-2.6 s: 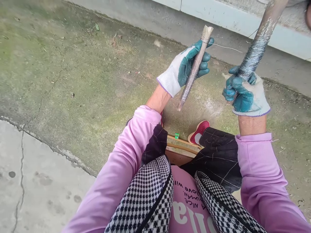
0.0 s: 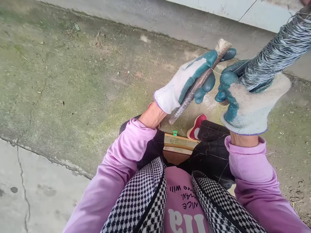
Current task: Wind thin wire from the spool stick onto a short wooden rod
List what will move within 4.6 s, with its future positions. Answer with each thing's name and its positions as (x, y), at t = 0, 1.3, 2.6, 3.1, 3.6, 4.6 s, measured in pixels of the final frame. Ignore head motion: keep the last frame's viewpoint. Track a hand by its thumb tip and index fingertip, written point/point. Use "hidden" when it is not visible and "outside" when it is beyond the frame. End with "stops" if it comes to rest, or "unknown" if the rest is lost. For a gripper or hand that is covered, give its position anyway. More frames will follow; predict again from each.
thick spool stick wound with wire: (275, 57) outside hidden hidden outside (198, 60)
thin wooden rod with a small wire coil: (200, 82) (173, 106) (177, 174) (184, 176) (178, 118) (186, 114)
left hand: (207, 46)/(222, 61) (191, 77)/(184, 74) (188, 138)/(186, 143) (193, 147)/(190, 142) (178, 105)/(184, 92) (204, 76)/(199, 69)
right hand: (217, 72)/(222, 81) (275, 89)/(287, 98) unknown

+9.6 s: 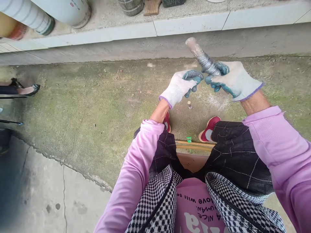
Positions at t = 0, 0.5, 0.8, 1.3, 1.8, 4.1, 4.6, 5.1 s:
thick spool stick wound with wire: (207, 63) (201, 100) (199, 92) (203, 78) (202, 94) (199, 101) (196, 94) (209, 64)
thin wooden rod with a small wire coil: (190, 105) (179, 104) (178, 103) (189, 102) hidden hidden (186, 102) hidden
left hand: (200, 80)/(200, 77) (188, 93)/(189, 95) (189, 87)/(193, 86) (192, 92)/(194, 94) (191, 89)/(193, 91) unknown
right hand: (201, 80)/(202, 77) (211, 103)/(212, 103) (202, 106)/(202, 100) (208, 86)/(208, 84) (204, 107)/(206, 101) (204, 109)/(205, 105) (200, 106)/(202, 100) (206, 89)/(209, 79)

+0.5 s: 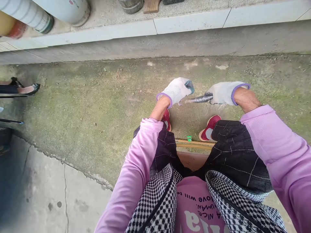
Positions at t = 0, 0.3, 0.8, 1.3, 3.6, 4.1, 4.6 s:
thick spool stick wound with wire: (202, 99) (200, 91) (204, 77) (202, 93) (199, 99) (196, 93) (210, 63)
thin wooden rod with a small wire coil: (180, 103) (179, 102) (190, 101) hidden hidden (187, 100) hidden
left hand: (188, 92)/(190, 94) (189, 86)/(193, 85) (193, 90)/(195, 93) (191, 88)/(194, 89) unknown
right hand: (212, 102)/(213, 102) (202, 104)/(203, 99) (209, 85)/(209, 82) (204, 106)/(207, 99) (204, 108)/(206, 104) (201, 104)/(202, 99) (207, 88)/(210, 78)

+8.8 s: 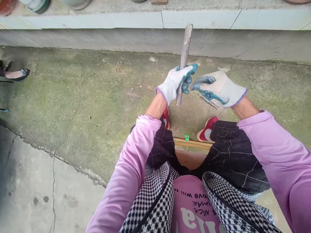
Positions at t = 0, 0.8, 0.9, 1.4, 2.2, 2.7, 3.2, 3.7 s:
thin wooden rod with a small wire coil: (184, 65) (190, 64) (188, 63) (186, 70) (176, 64) (187, 64) (180, 64) (185, 62)
left hand: (200, 56)/(192, 73) (191, 52)/(192, 55) (188, 55)/(189, 52) (197, 64)/(195, 67) (197, 61)/(190, 65) (186, 57)/(188, 57) (191, 73)/(189, 70) (187, 60)/(191, 52)
right hand: (187, 89)/(195, 89) (196, 69)/(203, 74) (190, 75)/(196, 79) (205, 67)/(207, 72) (198, 78)/(199, 80) (188, 77)/(193, 80) (202, 73)/(203, 74) (191, 68)/(197, 72)

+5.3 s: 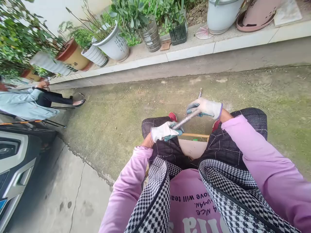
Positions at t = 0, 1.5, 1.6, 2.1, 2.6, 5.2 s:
thin wooden rod with a small wire coil: (181, 124) (166, 111) (166, 110) (167, 110) (167, 110) hidden
left hand: (183, 127)/(178, 127) (177, 115)/(173, 118) (176, 116)/(172, 118) (176, 115)/(173, 117) (176, 113)/(172, 117) unknown
right hand: (187, 114)/(188, 115) (180, 105)/(186, 111) (179, 106)/(185, 112) (178, 114)/(186, 115) (184, 109)/(188, 108) (191, 115)/(192, 116)

